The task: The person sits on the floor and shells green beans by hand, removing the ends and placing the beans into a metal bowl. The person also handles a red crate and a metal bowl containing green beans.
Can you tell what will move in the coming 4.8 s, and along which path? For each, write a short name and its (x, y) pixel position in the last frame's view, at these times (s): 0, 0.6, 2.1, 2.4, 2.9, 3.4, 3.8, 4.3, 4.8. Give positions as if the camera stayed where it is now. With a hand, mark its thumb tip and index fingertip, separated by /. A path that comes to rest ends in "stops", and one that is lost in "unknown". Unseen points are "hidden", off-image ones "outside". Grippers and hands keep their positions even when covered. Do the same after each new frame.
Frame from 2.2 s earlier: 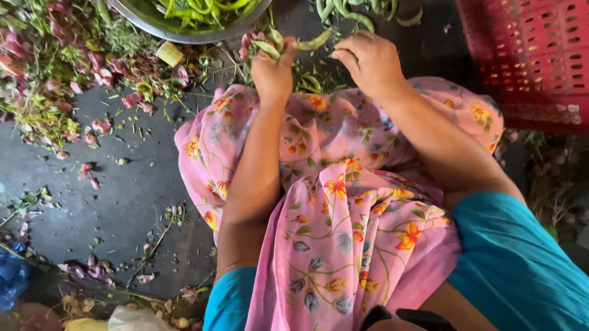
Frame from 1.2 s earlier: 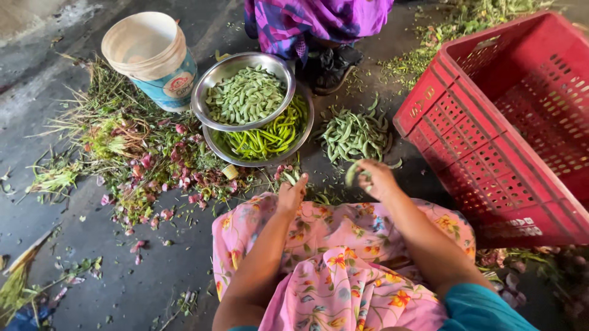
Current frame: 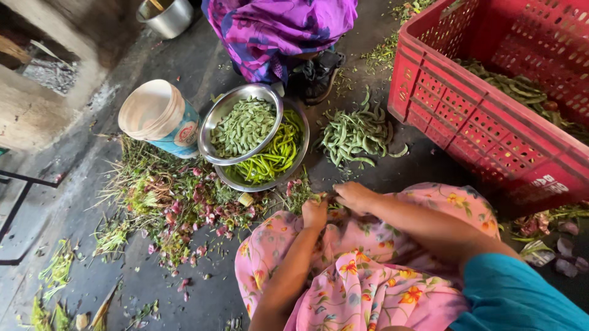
handful of green bean pods: (315, 198) (317, 202) (330, 196) (338, 196) (351, 197) (268, 121) hidden hidden hidden
green bean pod: hidden (359, 185) (333, 190) (342, 198) hidden hidden hidden hidden hidden
left hand: (326, 197)/(325, 196) (331, 195)/(331, 200) (333, 201)/(325, 182) (333, 206)/(336, 199) (347, 196)/(345, 192) (313, 180)/(318, 175) (333, 186)/(336, 181) (338, 198)/(340, 194) (340, 199)/(340, 196)
right hand: (338, 198)/(339, 194) (362, 171)/(363, 173) (345, 194)/(340, 187) (353, 198)/(350, 194) (358, 186)/(356, 195) (262, 113)/(263, 105) (310, 179)/(306, 167) (351, 189)/(348, 184) (349, 196)/(350, 194)

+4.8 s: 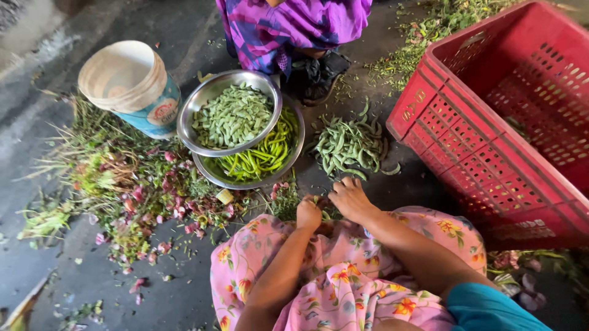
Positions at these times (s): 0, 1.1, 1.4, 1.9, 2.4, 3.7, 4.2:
left hand: (323, 203)/(323, 200) (316, 199)/(316, 195) (315, 204)/(314, 202) (318, 201)/(319, 205) (319, 198)/(322, 198) (319, 206)/(319, 210) (309, 192)/(325, 195)
right hand: (334, 201)/(335, 200) (322, 194)/(322, 191) (329, 206)/(326, 202) (329, 196)/(330, 195) (327, 199)/(329, 197) (327, 209)/(324, 206) (322, 206)/(324, 205)

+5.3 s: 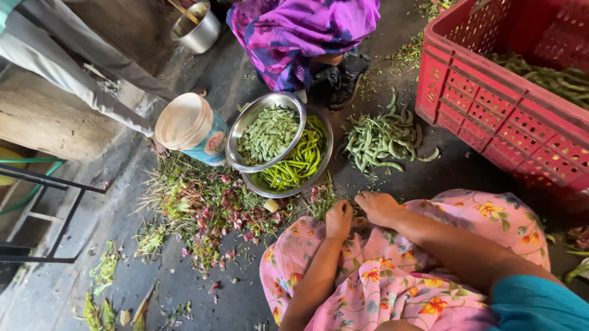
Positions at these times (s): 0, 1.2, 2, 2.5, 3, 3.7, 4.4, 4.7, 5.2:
green bean pod: hidden (368, 183) (359, 207) hidden hidden hidden hidden hidden hidden
green bean pod: hidden hidden hidden (374, 180) (367, 209) (362, 211) hidden hidden hidden
left hand: (349, 205)/(348, 204) (346, 197)/(349, 203) (355, 210)/(354, 209) (345, 205)/(340, 209) (362, 210)/(361, 210) (359, 206)/(364, 203) (359, 214)/(360, 207) (359, 218)/(359, 217) (354, 205)/(358, 203)
right hand: (368, 208)/(362, 201) (377, 175)/(375, 178) (371, 205)/(363, 203) (372, 174)/(373, 174) (366, 204)/(367, 198) (365, 204)/(365, 203) (369, 208)/(365, 205) (373, 211)/(372, 211) (364, 192)/(364, 195)

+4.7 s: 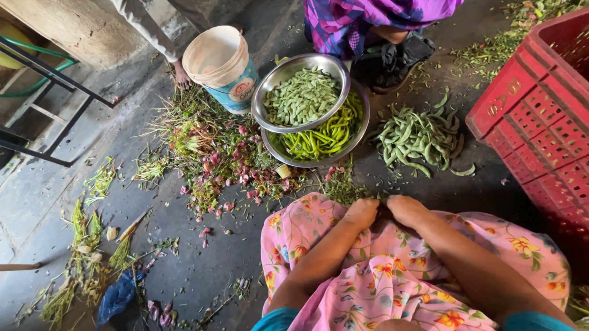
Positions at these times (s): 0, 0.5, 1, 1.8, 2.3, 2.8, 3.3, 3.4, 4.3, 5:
left hand: (375, 209)/(375, 207) (376, 194)/(381, 193) (379, 187)/(377, 178) (378, 202)/(377, 200) (379, 203)/(380, 201) (374, 204)/(372, 198) (389, 201)/(387, 201) (390, 203)/(388, 203) (379, 199)/(385, 198) (392, 202)/(388, 200)
right hand: (392, 206)/(390, 206) (393, 185)/(390, 188) (382, 206)/(379, 205) (393, 204)/(391, 200) (394, 206)/(395, 205) (407, 181)/(404, 181) (400, 201)/(397, 194) (400, 203)/(398, 198) (392, 191)/(390, 186) (408, 208)/(399, 203)

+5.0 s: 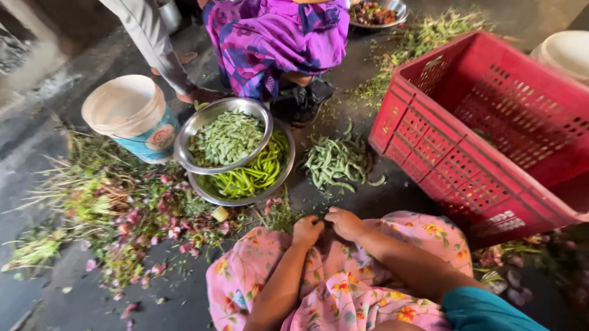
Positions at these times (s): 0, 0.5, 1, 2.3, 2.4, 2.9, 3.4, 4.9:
left hand: (322, 225)/(318, 222) (345, 234)/(342, 236) (338, 228)/(333, 226) (302, 198)/(314, 197) (299, 197)/(311, 201) (304, 203)/(311, 205) (306, 203)/(308, 207) (310, 176)/(314, 177)
right hand: (336, 226)/(327, 223) (302, 156)/(312, 157) (320, 175)/(332, 169) (315, 219)/(307, 202) (312, 223)/(302, 204) (318, 218)/(312, 202) (317, 220)/(313, 210) (348, 208)/(345, 200)

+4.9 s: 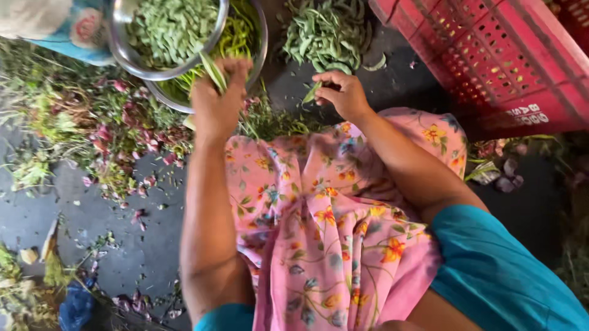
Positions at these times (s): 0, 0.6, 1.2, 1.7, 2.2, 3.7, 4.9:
handful of green bean pods: (214, 72) (290, 92) (290, 98) (281, 97) (295, 106) (287, 118) (270, 91)
left hand: (244, 62)/(251, 61) (296, 100)/(290, 99) (294, 96)/(297, 101) (295, 91)/(295, 91) (299, 105)/(291, 104) (297, 110)/(301, 108) (281, 91)/(280, 87)
right hand: (319, 92)/(315, 81) (308, 96)/(307, 89) (303, 99)/(305, 96) (302, 91)/(300, 91) (307, 102)/(303, 97) (318, 88)/(317, 86) (301, 79)/(302, 77)

